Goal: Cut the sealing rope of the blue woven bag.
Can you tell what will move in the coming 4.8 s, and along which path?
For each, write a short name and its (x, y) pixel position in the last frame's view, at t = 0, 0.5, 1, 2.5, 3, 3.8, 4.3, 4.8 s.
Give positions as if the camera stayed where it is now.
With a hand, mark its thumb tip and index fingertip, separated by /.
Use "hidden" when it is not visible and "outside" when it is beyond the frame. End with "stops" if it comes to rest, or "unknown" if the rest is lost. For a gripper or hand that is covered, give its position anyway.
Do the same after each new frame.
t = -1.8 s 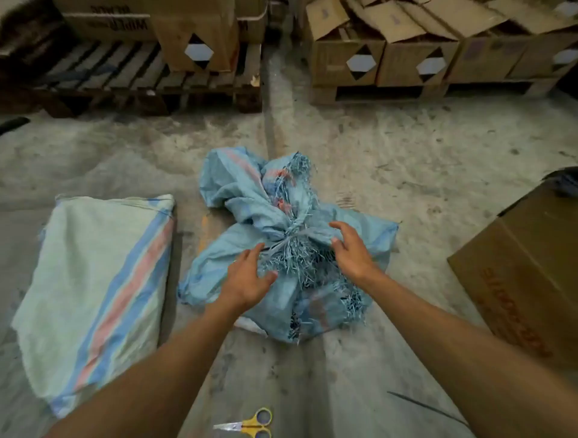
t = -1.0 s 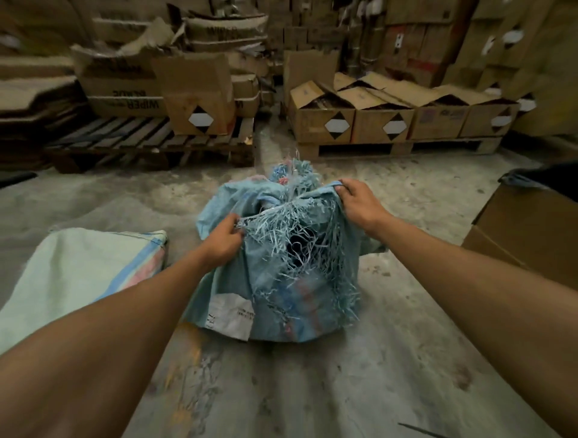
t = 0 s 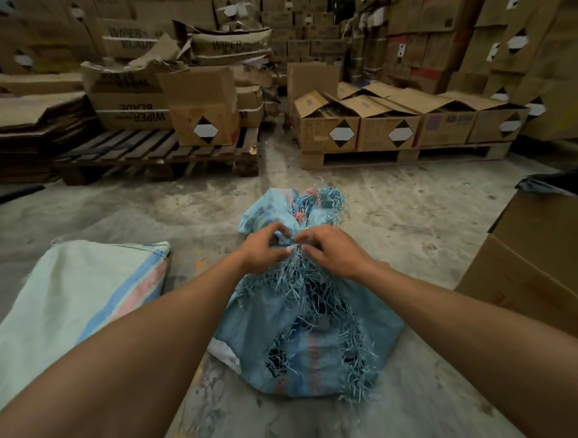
blue woven bag: (305, 307) (299, 300) (301, 310) (300, 314) (308, 311) (303, 319) stops
yellow-handled scissors: outside outside outside (349, 323) (349, 289) (340, 275) (326, 283) (319, 287)
white plastic sealing rope: (293, 246) (279, 264) (276, 277) (294, 263) (301, 258) (297, 235) (288, 247) (284, 254)
left hand: (294, 254)/(286, 241) (257, 269)/(267, 264) (259, 283)/(267, 277) (290, 264)/(286, 270) (297, 259)/(292, 259) (293, 250)/(292, 245) (292, 256)/(291, 249) (291, 263)/(289, 249)
right hand: (299, 245)/(294, 238) (263, 392)/(255, 378) outside (361, 330)/(348, 320) (346, 301)/(344, 295) (335, 285)/(329, 281) (315, 287)/(321, 292) (309, 285)/(309, 301)

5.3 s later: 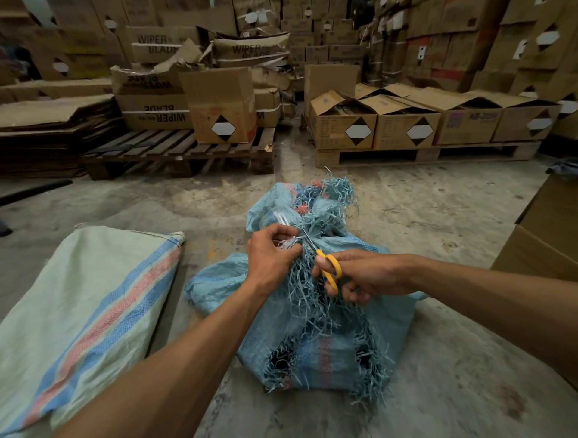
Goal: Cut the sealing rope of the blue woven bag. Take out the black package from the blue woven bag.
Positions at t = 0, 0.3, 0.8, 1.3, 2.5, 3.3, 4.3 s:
yellow-handled scissors: (323, 257) (318, 258) (320, 267) (326, 374) outside outside outside
white plastic sealing rope: (288, 235) (285, 240) (281, 240) (256, 238) (216, 242) (231, 287) (236, 271)
left hand: (299, 245)/(297, 234) (298, 245)/(294, 237) (297, 244)/(289, 238) (274, 246)/(268, 241) (203, 230)/(202, 216) (224, 279)/(216, 260) (236, 274)/(235, 252)
right hand: (313, 257)/(313, 277) (314, 262)/(315, 276) (318, 281)/(318, 286) (332, 375)/(321, 350) outside/(252, 418) (265, 307)/(257, 287) (312, 242)/(291, 236)

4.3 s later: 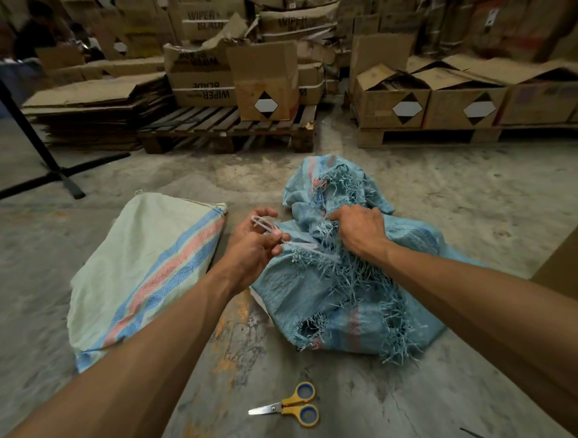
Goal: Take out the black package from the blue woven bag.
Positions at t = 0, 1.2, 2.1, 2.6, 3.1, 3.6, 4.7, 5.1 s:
white plastic sealing rope: (278, 235) (257, 213) (230, 215) (253, 250) (194, 230) (184, 184) (244, 165) (233, 153)
left hand: (278, 238)/(278, 217) (252, 233)/(270, 239) (224, 201)/(227, 185) (288, 229)/(288, 242) (232, 198)/(222, 211) (177, 158)/(188, 158) (248, 181)/(243, 192) (241, 158)/(241, 166)
right hand: (351, 216)/(330, 208) (371, 203)/(348, 188) (276, 212)/(281, 224) (353, 207)/(335, 197) (365, 190)/(344, 183) (366, 193)/(348, 185) (355, 185)/(355, 186) (354, 163)/(363, 162)

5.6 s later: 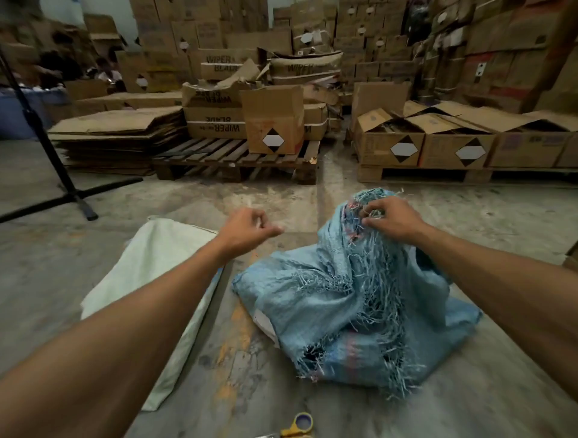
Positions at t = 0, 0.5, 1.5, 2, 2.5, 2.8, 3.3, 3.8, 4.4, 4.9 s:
white plastic sealing rope: (262, 226) (288, 293) outside outside (358, 395) (360, 406) (342, 401) outside outside hidden
left hand: (284, 228)/(266, 233) (299, 276)/(306, 282) outside/(324, 437) outside (384, 318)/(389, 313) (358, 361)/(369, 364) (337, 350)/(355, 332) (341, 348)/(351, 330) (368, 332)/(369, 328) (373, 236)/(344, 211)
right hand: (362, 221)/(360, 216) (333, 268)/(336, 259) outside outside (400, 280)/(402, 275) (394, 356)/(390, 358) (358, 403)/(356, 382) outside (407, 401)/(396, 399) (400, 236)/(426, 217)

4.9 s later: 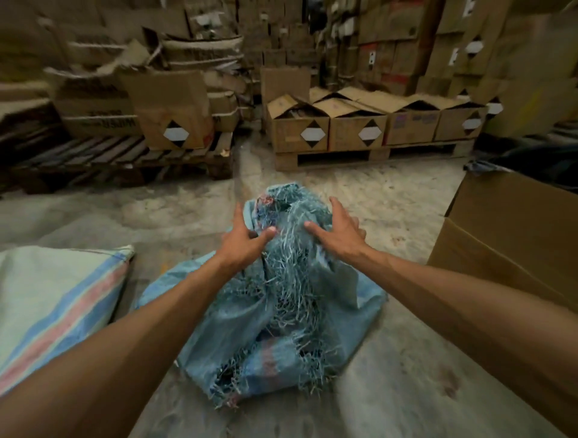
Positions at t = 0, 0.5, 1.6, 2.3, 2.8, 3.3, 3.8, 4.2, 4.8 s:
blue woven bag: (275, 303) (285, 297) (252, 319) (262, 304) (262, 328) (265, 285) (248, 318) (248, 316) (248, 312)
left hand: (275, 230)/(244, 205) (239, 243)/(250, 236) (209, 205)/(184, 229) (131, 350)/(147, 302) (246, 340)/(218, 279) (153, 248)/(168, 251) (132, 239)/(155, 252) unknown
right hand: (304, 225)/(328, 201) (332, 250)/(316, 250) (248, 361)/(204, 333) (333, 192)/(325, 181) (269, 340)/(275, 280) (353, 206)/(343, 199) (194, 304)/(202, 307) unknown

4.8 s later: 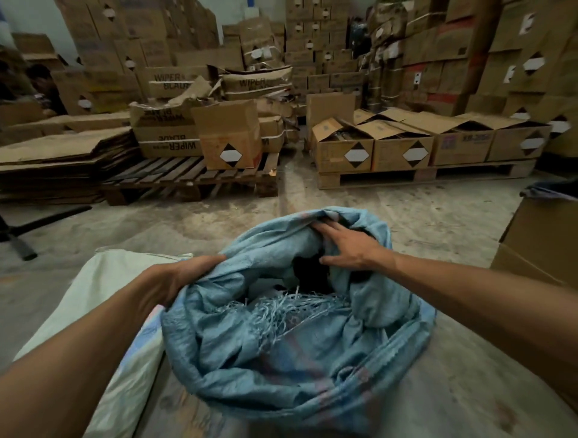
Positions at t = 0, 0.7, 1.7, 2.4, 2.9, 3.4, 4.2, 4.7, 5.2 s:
blue woven bag: (298, 321) (303, 336) (335, 285) (352, 289) (345, 314) (346, 327) (346, 329) (339, 338) (337, 342)
black cylindrical package with white label: hidden (273, 305) (273, 305) (273, 305) (273, 305) (326, 307) (324, 311) stops
left hand: (236, 262)/(239, 286) (249, 274)/(252, 259) (254, 218)/(261, 213) (285, 229)/(296, 226) (255, 234)/(261, 250) (308, 284)/(298, 241) (296, 298)/(295, 291) (310, 355)/(296, 352) (299, 318)/(303, 304)
right hand: (318, 260)/(313, 220) (323, 306)/(328, 245) (397, 196)/(387, 188) (402, 226)/(403, 201) (386, 344)/(389, 342) (343, 292)/(335, 278) (389, 373)/(386, 377) (360, 338)/(360, 345) (346, 314)/(354, 315)

